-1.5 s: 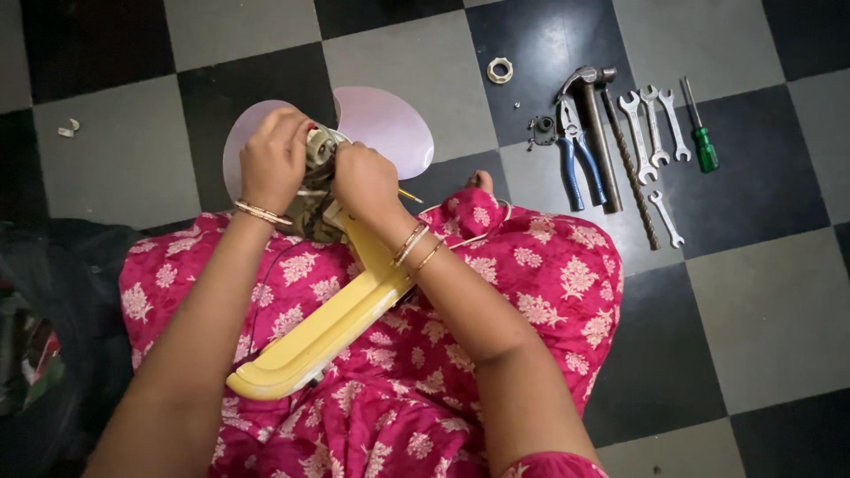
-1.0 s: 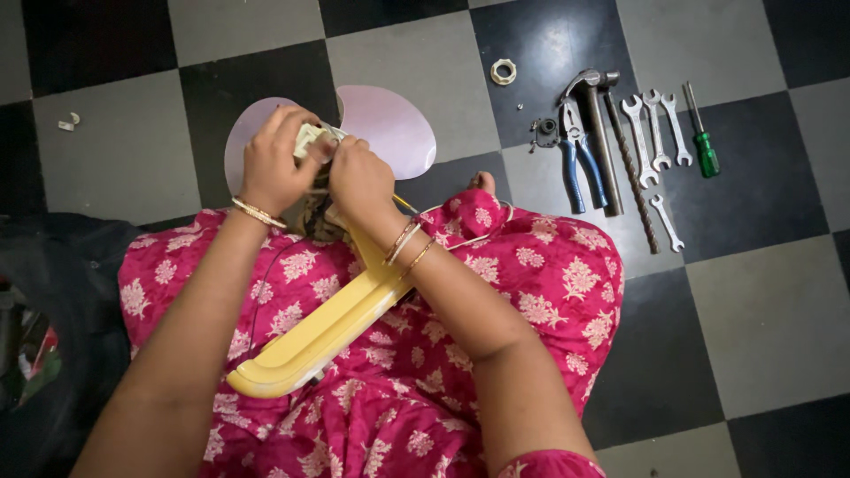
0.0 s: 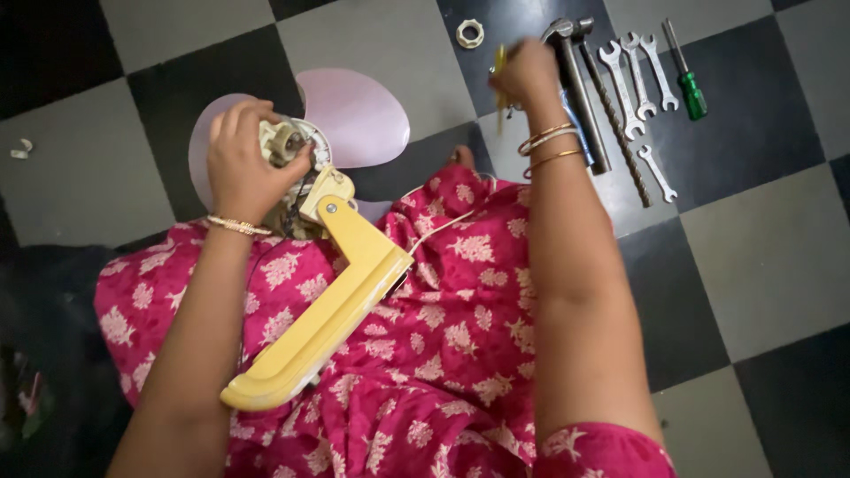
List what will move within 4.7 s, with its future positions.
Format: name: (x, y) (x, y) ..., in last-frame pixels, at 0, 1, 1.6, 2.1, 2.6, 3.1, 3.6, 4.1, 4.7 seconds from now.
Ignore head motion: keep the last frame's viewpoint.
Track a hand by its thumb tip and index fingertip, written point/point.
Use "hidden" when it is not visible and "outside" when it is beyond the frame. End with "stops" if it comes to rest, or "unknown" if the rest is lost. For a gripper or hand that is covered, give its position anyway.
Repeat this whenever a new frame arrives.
small yellow screwdriver: (501, 82) hidden (469, 133) (469, 133) (469, 133) (469, 133) (469, 133) (475, 141) (408, 81)
tiny metal screw: hidden hidden (323, 147) (306, 146) (303, 145) (303, 144) (306, 140) hidden hidden
right hand: (490, 80)/(511, 63) (434, 51)/(425, 46) (339, 146)/(337, 137) (323, 151)/(319, 141) (317, 151)/(321, 139) (312, 150)/(314, 138) (317, 151)/(315, 127) (439, 110)/(445, 103) (405, 96)/(413, 57)

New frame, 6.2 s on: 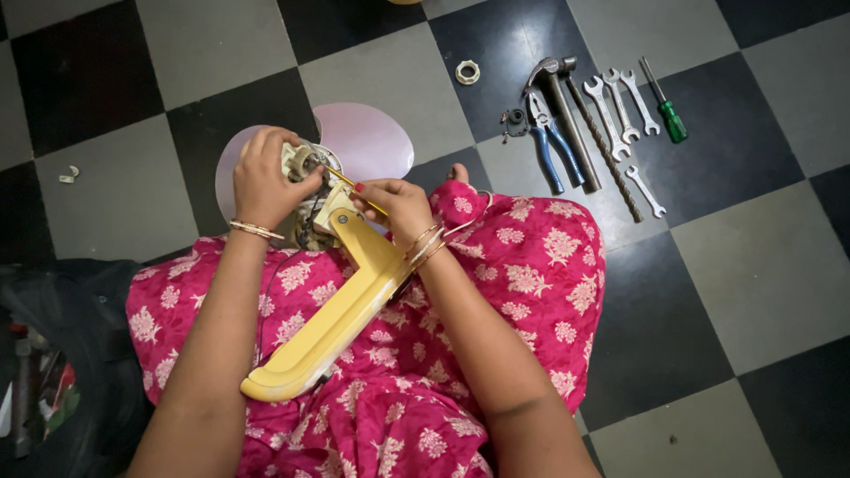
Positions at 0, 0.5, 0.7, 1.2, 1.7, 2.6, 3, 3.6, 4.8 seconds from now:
small yellow screwdriver: (359, 191) (358, 191) (358, 188) (342, 171) (363, 178) (366, 182) (365, 182) (365, 182) (334, 190)
right hand: (363, 188)/(359, 189) (363, 181)/(358, 189) (363, 178)/(353, 183) (353, 188)/(354, 177) (365, 172)/(350, 187) (367, 190)/(368, 176) (365, 191)/(368, 176) (367, 191)/(367, 176) (344, 189)/(344, 178)

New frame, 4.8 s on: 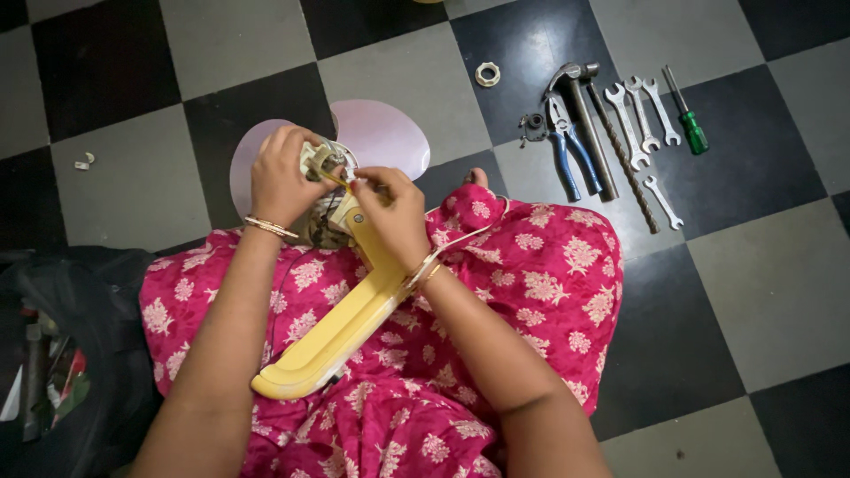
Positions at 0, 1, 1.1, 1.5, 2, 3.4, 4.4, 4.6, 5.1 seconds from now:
fan motor with yellow stand arm: (364, 236) (367, 237) (367, 238) (367, 238) (366, 239) (350, 247) (357, 244) (343, 249) (341, 251)
small yellow screwdriver: (348, 186) (374, 181) (374, 184) (373, 184) (360, 178) (510, 122) stops
green-handled screwdriver: (687, 116) (687, 116) (687, 116) (687, 116) (687, 116) (680, 104) (406, 182) (380, 220) (378, 220)
left hand: (339, 169)/(314, 146) (338, 169)/(315, 146) (338, 168)/(316, 146) (338, 170)/(316, 147) (338, 170)/(315, 146) (310, 181)/(286, 162) (324, 174)/(298, 150) (312, 180)/(286, 158) (312, 181)/(288, 159)
right hand: (360, 185)/(360, 173) (386, 187)/(381, 177) (384, 182)/(373, 176) (378, 181)/(368, 191) (363, 183)/(354, 176) (683, 137)/(688, 117) (415, 193)/(419, 184) (396, 230)/(398, 212) (398, 229)/(400, 216)

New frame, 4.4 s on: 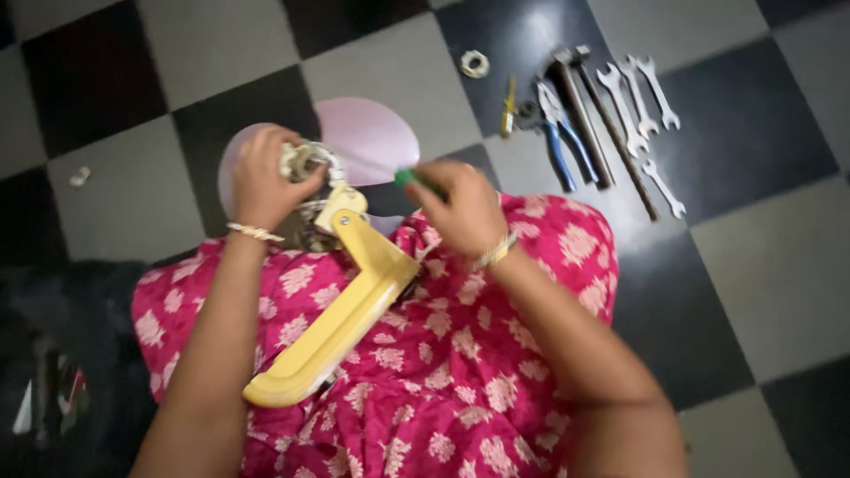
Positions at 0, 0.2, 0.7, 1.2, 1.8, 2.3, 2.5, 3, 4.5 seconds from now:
green-handled screwdriver: (402, 175) (378, 214) (376, 214) (380, 213) (382, 208) (379, 209) (371, 219) (374, 217) (368, 226)
right hand: (411, 187)/(415, 177) (393, 223)/(395, 206) (395, 223)/(397, 210) (397, 222)/(397, 209) (404, 203)/(394, 202) (398, 192)/(387, 195) (389, 208)/(379, 222) (390, 205)/(384, 221) (386, 200)/(373, 229)

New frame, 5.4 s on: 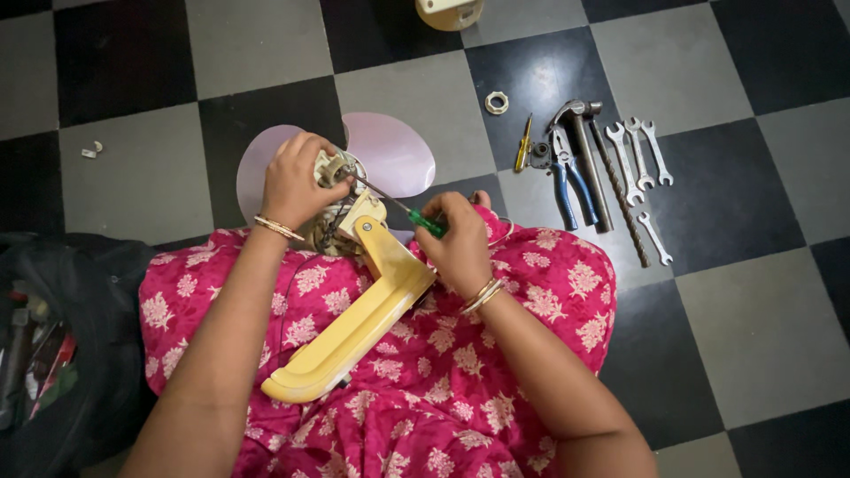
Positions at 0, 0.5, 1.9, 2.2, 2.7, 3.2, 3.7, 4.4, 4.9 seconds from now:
right hand: (423, 223)/(433, 216) (415, 219)/(431, 211) (394, 229)/(414, 219) (412, 222)/(423, 215) (406, 224)/(422, 219) (412, 219)/(419, 208) (403, 214)/(412, 210) (403, 219)/(403, 214) (407, 200)/(394, 221)

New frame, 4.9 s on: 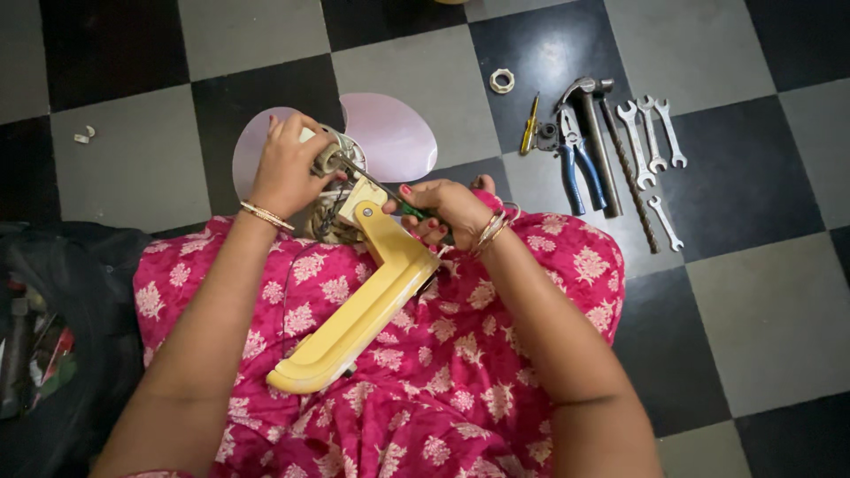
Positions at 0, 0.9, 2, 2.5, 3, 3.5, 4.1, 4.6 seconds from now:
green-handled screwdriver: (400, 203) (440, 188) (432, 202) (430, 203) stops
left hand: (342, 176)/(335, 142) (279, 160)/(286, 131) (286, 153)/(290, 113) (294, 142)/(283, 95) (294, 141)/(283, 100) (287, 153)/(294, 124) (286, 158)/(302, 125) (291, 159)/(305, 127)
right hand: (404, 187)/(390, 210) (422, 193)/(421, 201) (414, 208)/(416, 208) (414, 211)/(416, 210) (414, 213)/(416, 209) (414, 214)/(417, 211) (414, 216)/(417, 210) (411, 215)/(418, 201)

